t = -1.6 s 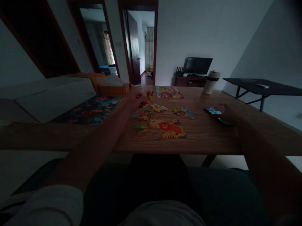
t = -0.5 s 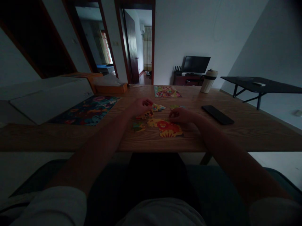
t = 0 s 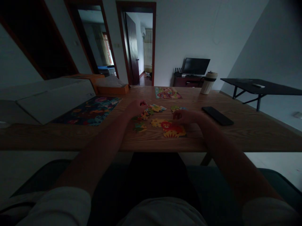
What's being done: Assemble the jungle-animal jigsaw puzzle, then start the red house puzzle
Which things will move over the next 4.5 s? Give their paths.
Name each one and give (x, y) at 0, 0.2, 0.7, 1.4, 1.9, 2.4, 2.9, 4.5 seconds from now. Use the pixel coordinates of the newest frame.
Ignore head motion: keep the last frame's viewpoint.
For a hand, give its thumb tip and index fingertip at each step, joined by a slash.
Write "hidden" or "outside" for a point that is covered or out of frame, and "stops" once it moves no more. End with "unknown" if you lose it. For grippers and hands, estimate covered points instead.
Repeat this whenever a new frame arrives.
left hand: (146, 107)/(146, 109) (147, 110)/(148, 111) (148, 108)/(148, 108) (149, 107)/(148, 107) (143, 103)/(144, 103) (139, 102)/(142, 102) (139, 105)/(142, 104) unknown
right hand: (172, 123)/(174, 119) (183, 110)/(184, 110) (180, 114)/(182, 108) (186, 109)/(184, 105) (187, 109)/(186, 109) (185, 113)/(183, 111) stops

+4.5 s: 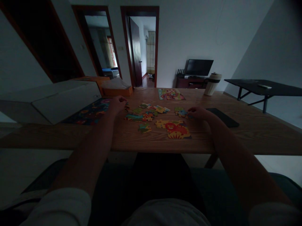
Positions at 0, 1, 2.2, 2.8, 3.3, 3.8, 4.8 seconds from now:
right hand: (188, 114)/(186, 113) (188, 114)/(186, 113) (187, 114)/(186, 113) (189, 113)/(187, 113) (188, 113)/(186, 113) (187, 114)/(186, 113) (160, 115)/(159, 109)

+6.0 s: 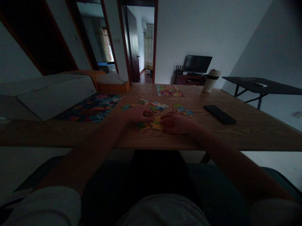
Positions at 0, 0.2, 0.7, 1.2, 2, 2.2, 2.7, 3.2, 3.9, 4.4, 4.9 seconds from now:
green and yellow puzzle piece: (143, 126) (143, 126) (143, 126) (143, 126) (143, 126) (143, 126) (148, 122) (153, 124) (156, 126) stops
yellow puzzle piece: (158, 125) (158, 128) (159, 128) (160, 130) (160, 131) (163, 127) stops
left hand: (153, 121)/(154, 117) (153, 121)/(154, 118) (152, 123)/(152, 116) (152, 123)/(152, 117) (158, 127)/(158, 121) (145, 124)/(146, 116) (146, 129)/(155, 120) (151, 131)/(156, 123) (159, 132)/(159, 126) (154, 118)/(153, 115) (129, 109)/(129, 106)
right hand: (164, 129)/(160, 128) (163, 133)/(161, 130) (163, 134)/(161, 128) (165, 135)/(160, 126) (160, 135)/(159, 127) (162, 135)/(162, 128) (163, 133)/(164, 125) (164, 133)/(163, 124) (164, 133)/(163, 125) (165, 132)/(164, 124) (167, 126)/(166, 124)

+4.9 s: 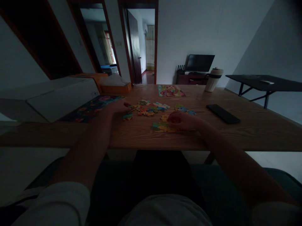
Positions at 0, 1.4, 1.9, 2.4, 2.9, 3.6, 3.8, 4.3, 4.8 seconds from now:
teal and green puzzle piece: (128, 108) (144, 119) (146, 125) stops
left hand: (131, 110)/(131, 106) (145, 118)/(148, 115) (149, 124)/(151, 121) (152, 126)/(152, 123) (151, 129)/(151, 125) (149, 116)/(148, 110) (148, 114)/(147, 107) (135, 99)/(130, 98) (132, 121)/(132, 113)

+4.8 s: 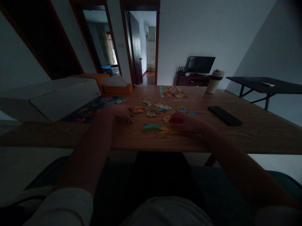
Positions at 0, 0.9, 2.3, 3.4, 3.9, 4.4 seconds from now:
teal and red corner puzzle piece: (131, 117) (136, 127) stops
orange and blue puzzle piece: (138, 110) (138, 110) hidden (139, 108) (141, 109) (145, 112)
left hand: (133, 122)/(133, 114) (141, 125)/(138, 121) (145, 115)/(142, 112) (143, 112)/(142, 109) (150, 110)/(146, 105) (142, 113)/(146, 114)
right hand: (170, 126)/(170, 126) (170, 126)/(169, 125) (189, 104)/(189, 103) (192, 108)/(196, 104) (186, 111)/(189, 108) (183, 111)/(184, 110)

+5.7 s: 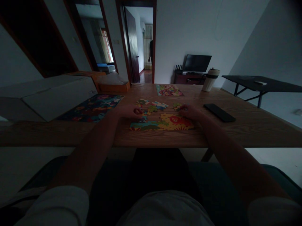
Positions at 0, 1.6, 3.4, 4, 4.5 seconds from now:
left hand: (142, 119)/(142, 114) (146, 111)/(148, 111) (151, 112)/(153, 109) (149, 110)/(149, 101) (146, 102)/(145, 99)

